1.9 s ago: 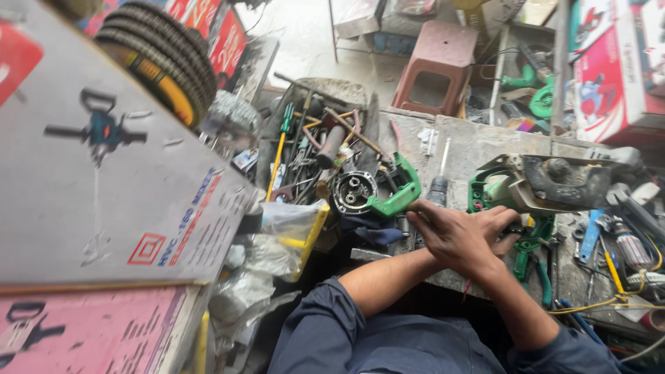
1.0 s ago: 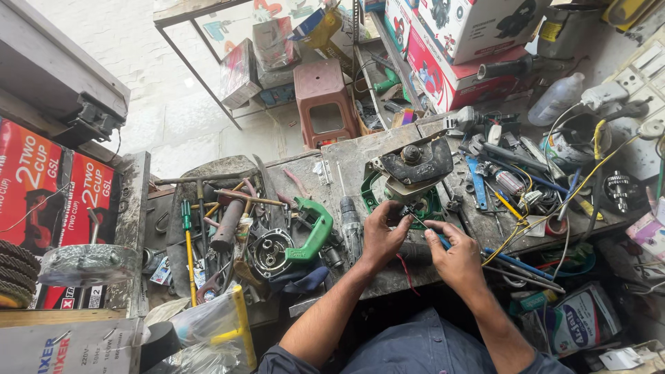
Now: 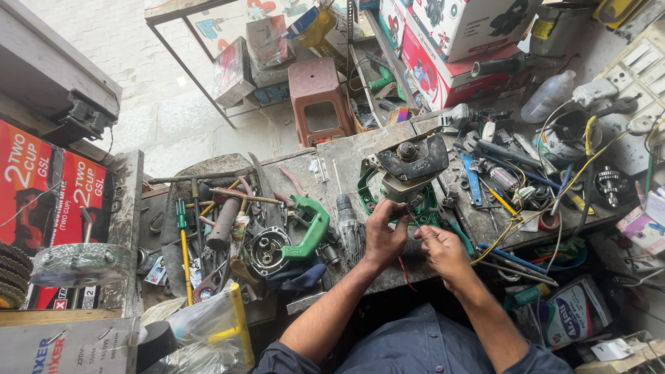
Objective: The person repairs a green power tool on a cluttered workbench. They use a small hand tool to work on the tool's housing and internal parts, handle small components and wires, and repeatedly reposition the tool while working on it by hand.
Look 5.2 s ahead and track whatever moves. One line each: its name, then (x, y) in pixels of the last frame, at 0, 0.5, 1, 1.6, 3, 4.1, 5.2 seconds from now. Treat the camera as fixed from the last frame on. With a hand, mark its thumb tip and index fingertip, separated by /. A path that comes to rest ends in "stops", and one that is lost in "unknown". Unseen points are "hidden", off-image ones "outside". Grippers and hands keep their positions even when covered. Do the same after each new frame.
blue-handled screwdriver: (428, 231) (426, 227) (428, 232) (435, 239) (435, 246) (437, 247) (444, 247)
small black switch: (401, 212) (396, 213) (397, 216) (395, 220) (396, 225) (403, 226) (427, 235)
left hand: (408, 215)/(401, 209) (405, 216)/(396, 209) (408, 220)/(400, 212) (405, 223)/(396, 214) (406, 229)/(401, 213) (409, 230)/(410, 223) (415, 236)/(414, 230)
right hand: (422, 227)/(414, 235) (423, 223)/(426, 222) (427, 228)/(428, 233) (421, 237)/(429, 233) (419, 240)/(426, 239) (425, 242)/(432, 237) (426, 240)/(427, 237)

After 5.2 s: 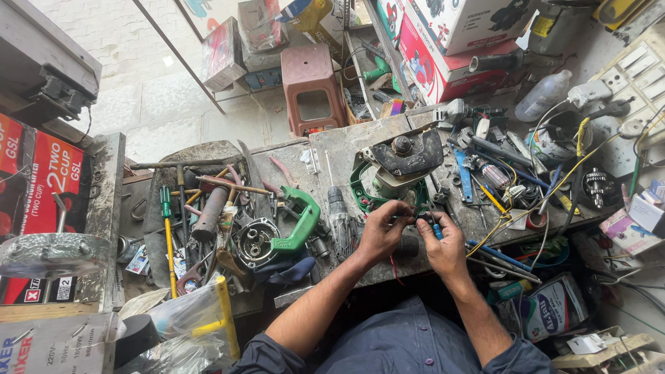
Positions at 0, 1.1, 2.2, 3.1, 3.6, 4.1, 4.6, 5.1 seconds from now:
small black switch: (421, 217) (420, 218) (414, 214) (416, 213) (414, 213) (413, 212) (419, 209) (405, 207)
left hand: (410, 218)/(409, 212) (408, 227)/(405, 220) (405, 215)/(404, 216) (407, 210)/(411, 218) (405, 210)/(407, 219) (405, 207)/(405, 224) (414, 212)/(417, 202) (407, 211)/(403, 195)
right hand: (420, 223)/(420, 220) (419, 224)/(427, 221) (414, 224)/(424, 217) (414, 222)/(424, 217) (410, 220)/(419, 214) (413, 220)/(421, 215) (427, 212)/(422, 209) (432, 220)/(429, 205)

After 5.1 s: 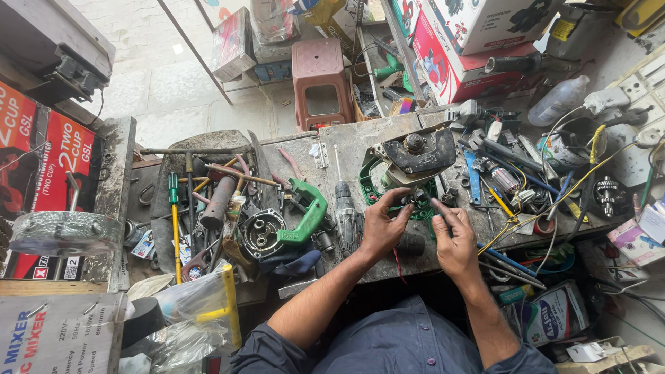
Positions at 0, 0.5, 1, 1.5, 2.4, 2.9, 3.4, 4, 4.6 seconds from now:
small black switch: (409, 202) (403, 205) (403, 207) (418, 208) (409, 199) (401, 195) (384, 193) (364, 183) (378, 194)
left hand: (411, 206)/(409, 190) (410, 206)/(410, 198) (409, 206)/(410, 198) (413, 208)/(414, 201) (407, 205)/(404, 190) (395, 203)/(394, 188) (391, 202)/(389, 187) (370, 193)/(371, 177) (395, 214)/(398, 202)
right hand: (435, 217)/(434, 201) (430, 221)/(429, 215) (426, 223)/(430, 214) (425, 215)/(430, 205) (438, 207)/(437, 204) (428, 211)/(429, 210) (421, 213)/(419, 212) stops

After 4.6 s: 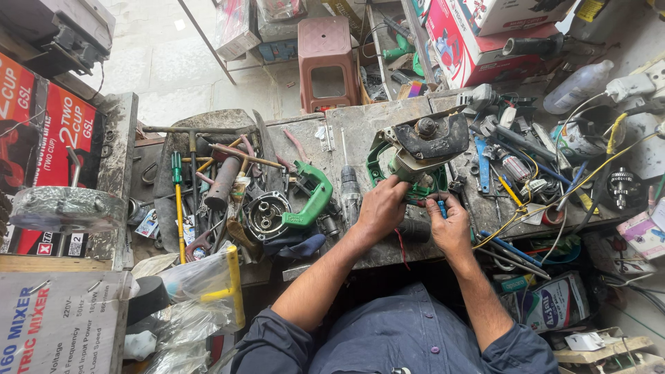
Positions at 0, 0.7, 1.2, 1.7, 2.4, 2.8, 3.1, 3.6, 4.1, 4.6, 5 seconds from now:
small black switch: (386, 179) (404, 194) (414, 198) (413, 195) (414, 188) (418, 193) (417, 193) (417, 195) (426, 189) stops
left hand: (402, 199)/(406, 187) (412, 199)/(408, 187) (413, 203)/(411, 196) (413, 204)/(414, 193) (421, 188)/(418, 178) (418, 194)/(423, 186) (422, 203)/(427, 188) (421, 200)/(424, 189) (420, 196)/(422, 191) stops
right hand: (429, 200)/(426, 200) (427, 197)/(426, 198) (426, 197)/(429, 196) (425, 198)/(423, 195) (425, 205)/(427, 201) (425, 201)/(430, 196) (428, 200)/(433, 195) (425, 198)/(432, 188) stops

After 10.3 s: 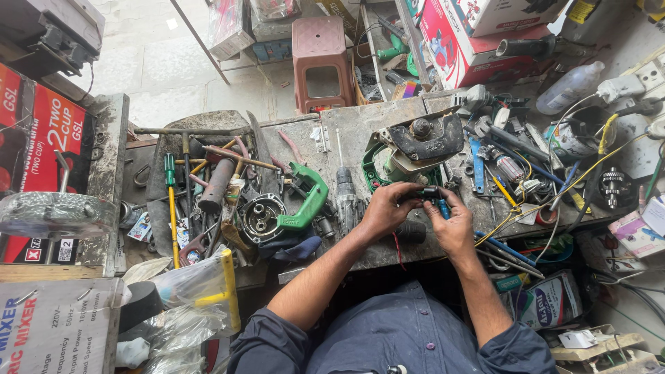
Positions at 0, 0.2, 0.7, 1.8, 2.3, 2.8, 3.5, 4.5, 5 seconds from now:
blue-handled screwdriver: (444, 209) (443, 208) (442, 205) (453, 221) (442, 214) (439, 216) (437, 215) (441, 221) (436, 213)
small black switch: (429, 193) (429, 192) (430, 193) (409, 194) stops
right hand: (425, 203)/(428, 189) (426, 203)/(427, 187) (429, 205)/(428, 189) (444, 218)/(449, 212) (443, 212)/(447, 217) (434, 214)/(446, 215) (436, 215)/(446, 227) (433, 215)/(443, 217) (435, 214)/(441, 223)

